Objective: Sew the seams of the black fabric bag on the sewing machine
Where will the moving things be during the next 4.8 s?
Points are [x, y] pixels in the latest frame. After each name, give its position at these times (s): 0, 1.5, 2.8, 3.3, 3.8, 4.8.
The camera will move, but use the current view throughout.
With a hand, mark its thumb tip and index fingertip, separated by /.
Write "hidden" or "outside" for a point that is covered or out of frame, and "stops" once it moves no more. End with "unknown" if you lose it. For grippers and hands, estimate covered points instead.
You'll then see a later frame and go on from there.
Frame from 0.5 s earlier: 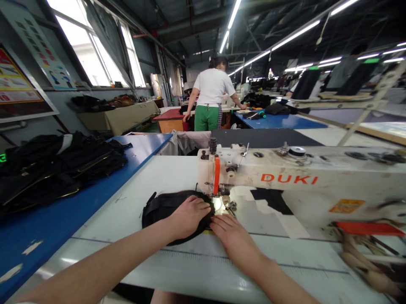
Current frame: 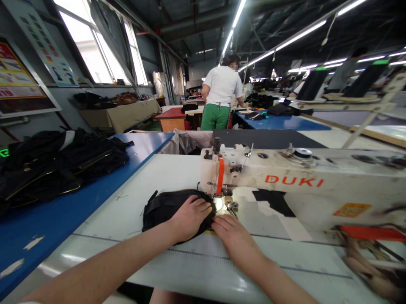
black fabric bag: [178, 214] [179, 213] [179, 211] [179, 211] [179, 206] [160, 245]
left hand: [206, 218]/[214, 211] [204, 215]/[213, 208] [204, 219]/[214, 215] [203, 220]/[212, 215] [203, 213]/[211, 210] [153, 241]/[165, 223]
right hand: [220, 232]/[210, 227] [221, 215]/[215, 211] [222, 221]/[214, 218] [220, 217]/[214, 214] [221, 215]/[215, 213] [205, 237]/[196, 234]

